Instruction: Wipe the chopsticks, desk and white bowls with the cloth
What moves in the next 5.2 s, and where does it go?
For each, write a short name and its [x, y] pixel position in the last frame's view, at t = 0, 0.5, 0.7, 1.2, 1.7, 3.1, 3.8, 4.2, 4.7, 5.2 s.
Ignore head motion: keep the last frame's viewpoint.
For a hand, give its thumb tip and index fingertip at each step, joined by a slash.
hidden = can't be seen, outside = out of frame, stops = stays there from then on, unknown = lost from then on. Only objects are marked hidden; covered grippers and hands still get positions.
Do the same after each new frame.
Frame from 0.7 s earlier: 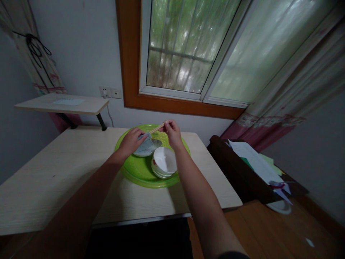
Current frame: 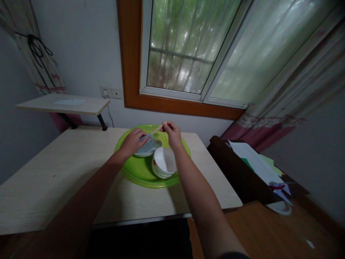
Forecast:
blue-grey cloth: [146, 142] [140, 140] [136, 135] [134, 134] [135, 135] hidden [108, 156] stops
bunch of wooden chopsticks: [157, 129] [168, 126] [168, 125] [153, 137] [150, 139] [146, 147] [146, 147] [146, 147] [149, 144] [151, 140]
left hand: [148, 137]/[146, 139] [140, 131]/[139, 134] [134, 126]/[132, 128] [132, 124]/[131, 126] [136, 124]/[135, 128] unknown
right hand: [162, 122]/[162, 125] [194, 120]/[188, 125] [191, 119]/[188, 124] [173, 118]/[175, 122] [167, 122]/[171, 124] [163, 141]/[163, 141] [164, 140]/[164, 140] [164, 139]/[164, 139] [164, 137]/[164, 138] [162, 137]/[161, 136]

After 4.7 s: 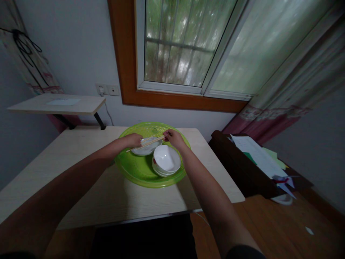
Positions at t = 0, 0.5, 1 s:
bunch of wooden chopsticks: [149, 142] [151, 138] [132, 119]
left hand: [139, 147]/[142, 145] [143, 145]/[143, 145] [128, 127]/[124, 131]

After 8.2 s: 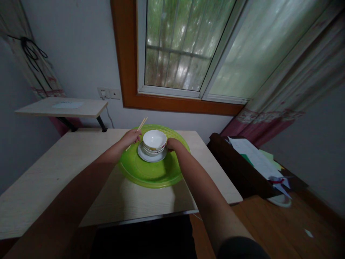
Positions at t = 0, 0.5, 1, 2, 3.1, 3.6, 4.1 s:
bunch of wooden chopsticks: hidden [145, 126] [143, 139] [155, 154] [153, 167] stops
right hand: [164, 148]/[165, 148] [161, 124]/[158, 124] [152, 132]/[153, 131] [167, 152]/[169, 151] unknown

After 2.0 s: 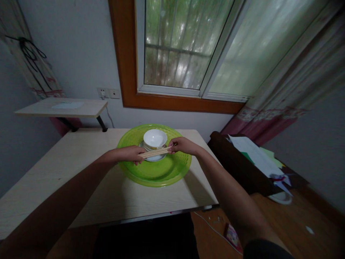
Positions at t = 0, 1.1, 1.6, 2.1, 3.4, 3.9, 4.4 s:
bunch of wooden chopsticks: [155, 153] [153, 165] [154, 166] [154, 165] [183, 156] stops
green plastic basket: [154, 156] [154, 156] [154, 156] [154, 156] [172, 148] [183, 145] [185, 145]
left hand: [143, 162]/[144, 161] [136, 170]/[138, 167] [136, 170]/[137, 169] [137, 165]/[138, 165] unknown

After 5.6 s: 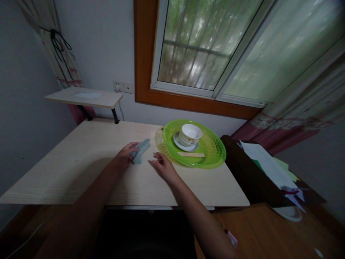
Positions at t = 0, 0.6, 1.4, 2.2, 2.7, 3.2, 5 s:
blue-grey cloth: [141, 150] [142, 151] [144, 152] [144, 155] [153, 149] [136, 148] hidden
left hand: [140, 148]/[140, 145] [132, 147]/[130, 143] [139, 147]/[138, 146] [121, 147]/[123, 144] [120, 147]/[123, 144] unknown

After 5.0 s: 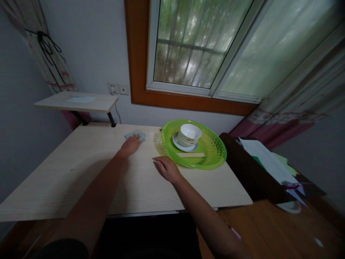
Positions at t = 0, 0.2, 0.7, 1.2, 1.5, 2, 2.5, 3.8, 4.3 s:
blue-grey cloth: hidden [120, 138] [135, 155] [137, 136] [115, 141] [140, 165] [113, 152] [110, 134] [140, 135]
right hand: [157, 162]/[152, 160] [157, 161]/[153, 159] [161, 158]/[156, 158] [159, 160]/[155, 163] [159, 160]/[155, 164] [159, 158]/[155, 164] [159, 159]/[156, 164] [158, 160]/[156, 167] [163, 159]/[158, 167]

